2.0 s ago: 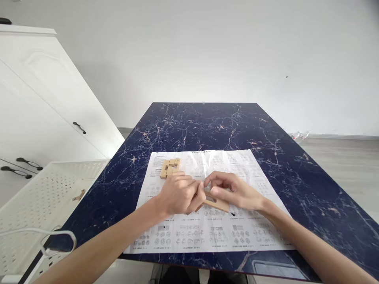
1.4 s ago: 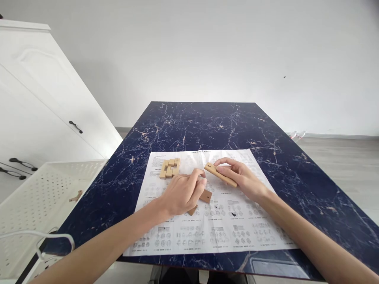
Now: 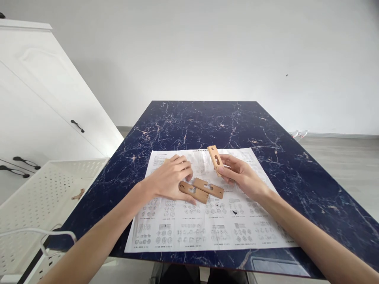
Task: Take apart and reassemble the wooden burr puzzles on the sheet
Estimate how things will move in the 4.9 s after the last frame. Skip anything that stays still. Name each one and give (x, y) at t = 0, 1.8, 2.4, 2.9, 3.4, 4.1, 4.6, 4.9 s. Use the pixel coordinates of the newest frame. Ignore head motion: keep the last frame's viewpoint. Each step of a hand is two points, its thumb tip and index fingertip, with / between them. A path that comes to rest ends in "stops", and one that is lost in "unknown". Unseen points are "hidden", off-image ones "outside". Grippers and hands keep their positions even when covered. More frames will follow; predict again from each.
flat slotted wooden slat: (216, 159) hidden (206, 160) (205, 160) (200, 153) (207, 162) (204, 158) (207, 162)
flat slotted wooden slat: (194, 192) (205, 163) (206, 164) (206, 165) (199, 157) (203, 162) (200, 161) (200, 167)
flat wooden slat with side notch: (208, 188) (208, 188) (208, 188) (208, 188) (208, 188) (222, 172) (224, 153) (220, 155)
left hand: (200, 205)/(188, 184) (202, 167)/(205, 171) (211, 174)/(215, 169) (211, 175)/(214, 166) (201, 165)/(203, 167) (204, 167)/(200, 175) (200, 166)/(198, 174) (202, 171)/(202, 174)

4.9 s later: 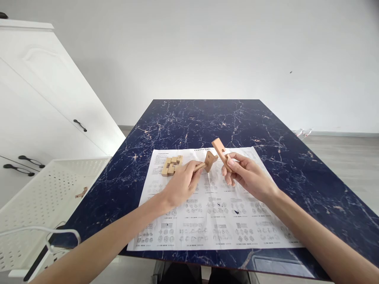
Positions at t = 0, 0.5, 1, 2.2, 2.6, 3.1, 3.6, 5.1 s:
flat slotted wooden slat: (209, 161) (210, 166) (211, 168) (211, 162) (212, 164) (212, 163) (215, 163) (265, 152)
flat slotted wooden slat: (201, 166) (203, 169) (206, 169) (203, 166) (205, 168) (205, 168) (208, 167) (272, 151)
flat wooden slat with side notch: (222, 154) (215, 158) (215, 161) (209, 166) (208, 168) (207, 168) (210, 167) (265, 152)
left hand: (203, 170)/(204, 173) (204, 174)/(205, 176) (206, 176)/(206, 175) (203, 172)/(199, 173) (204, 173)/(198, 172) (203, 172)/(200, 175) (204, 172)/(200, 175) (199, 166)/(194, 161)
right hand: (226, 159)/(224, 164) (222, 165)/(222, 164) (221, 165)/(226, 165) (213, 170)/(214, 181) (212, 175)/(212, 188) (213, 175)/(217, 188) (214, 173)/(218, 186) (217, 162)/(225, 174)

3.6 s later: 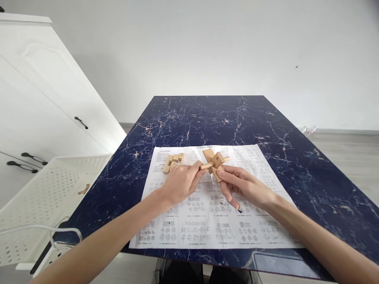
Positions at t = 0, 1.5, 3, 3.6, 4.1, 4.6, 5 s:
flat slotted wooden slat: (218, 161) (270, 149) stops
flat slotted wooden slat: (210, 165) (277, 149) stops
flat wooden slat with side notch: (213, 165) (270, 149) stops
pale notched wooden block: hidden hidden (201, 175) (215, 164) (217, 157) (219, 157) (216, 162)
pale notched wooden block: (168, 164) hidden (189, 168) (191, 166) (188, 159) (200, 152) (207, 162)
pale notched wooden block: (174, 163) hidden (195, 172) (199, 171) (203, 165) stops
left hand: (207, 170)/(202, 173) (201, 164)/(196, 159) (205, 187)/(195, 163) (198, 182)/(198, 160) (194, 161)/(193, 155) (203, 159)/(206, 156) (213, 172)/(215, 155)
right hand: (218, 171)/(221, 184) (220, 159)/(227, 172) (212, 182)/(202, 171) (219, 166)/(219, 164) (222, 160)/(222, 162) (229, 156)/(225, 172) (222, 166)/(214, 157)

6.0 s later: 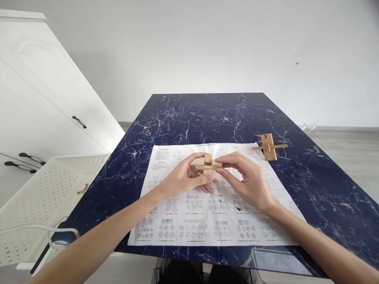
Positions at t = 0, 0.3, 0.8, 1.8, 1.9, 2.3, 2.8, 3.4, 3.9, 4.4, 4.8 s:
pale notched wooden block: (212, 163) (213, 162) (218, 154) (219, 152) (218, 153) (211, 163) (209, 164) (208, 167) (183, 146) (197, 156) (190, 149)
pale notched wooden block: (203, 166) (205, 156) (189, 155) (191, 155) (191, 155) (192, 155) (192, 155) (192, 155) (192, 155) (204, 177) (210, 167)
pale notched wooden block: (201, 163) (201, 163) (201, 163) (197, 166) (198, 161) (203, 167) (205, 167) (207, 170) (186, 152) (198, 163) (192, 155)
left hand: (216, 178)/(213, 157) (212, 168)/(208, 154) (192, 154)/(185, 151) (202, 154)/(204, 163) (204, 157)/(207, 162) (216, 179)/(216, 160) (215, 179)/(214, 158) (216, 182)/(215, 163) (186, 143)/(188, 143) (200, 153)/(202, 154) (200, 154)/(199, 150)
right hand: (219, 169)/(216, 163) (223, 166)/(221, 159) (226, 157)/(227, 153) (230, 153)/(227, 151) (229, 154)/(226, 152) (218, 168)/(216, 160) (216, 167)/(217, 165) (215, 168)/(214, 167) (217, 163)/(215, 166) (205, 184)/(205, 168) (214, 169)/(214, 170)

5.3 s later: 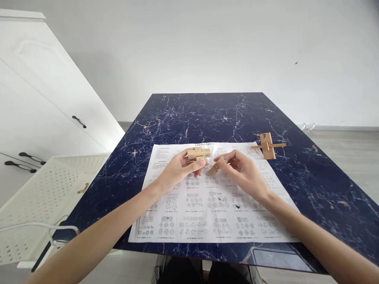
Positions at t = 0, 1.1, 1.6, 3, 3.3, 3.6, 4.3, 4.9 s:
pale notched wooden block: (199, 153) (205, 168) (205, 169) (198, 155) (201, 159) (203, 161) (204, 166) (204, 166)
pale notched wooden block: (216, 167) (226, 169) (226, 170) (216, 159) (214, 163) (214, 166) (215, 170) (211, 167)
pale notched wooden block: (200, 158) (209, 175) (209, 175) (201, 161) (204, 164) (206, 167) (208, 172) (208, 173)
left hand: (207, 163)/(206, 155) (218, 188)/(216, 160) (218, 189)/(217, 160) (211, 171)/(203, 149) (215, 178)/(206, 152) (215, 181)/(210, 153) (216, 187)/(213, 158) (218, 186)/(214, 161)
right hand: (217, 161)/(222, 165) (212, 167)/(217, 180) (213, 167)/(217, 179) (219, 159)/(215, 157) (215, 164)/(215, 162) (213, 170)/(218, 166) (212, 175)/(215, 173) (219, 165)/(216, 160)

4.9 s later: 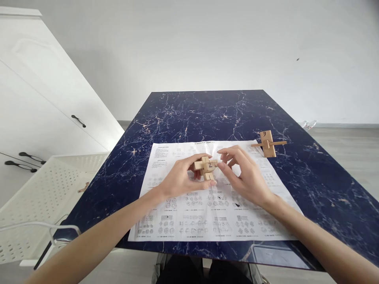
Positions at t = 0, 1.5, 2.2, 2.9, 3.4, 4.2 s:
pale notched wooden block: (204, 164) (245, 144) stops
pale notched wooden block: (210, 166) (240, 144) stops
pale notched wooden block: (207, 171) (244, 146) stops
left hand: (217, 184)/(214, 160) (211, 182)/(207, 183) stops
right hand: (218, 164)/(215, 159) (207, 172)/(213, 180) stops

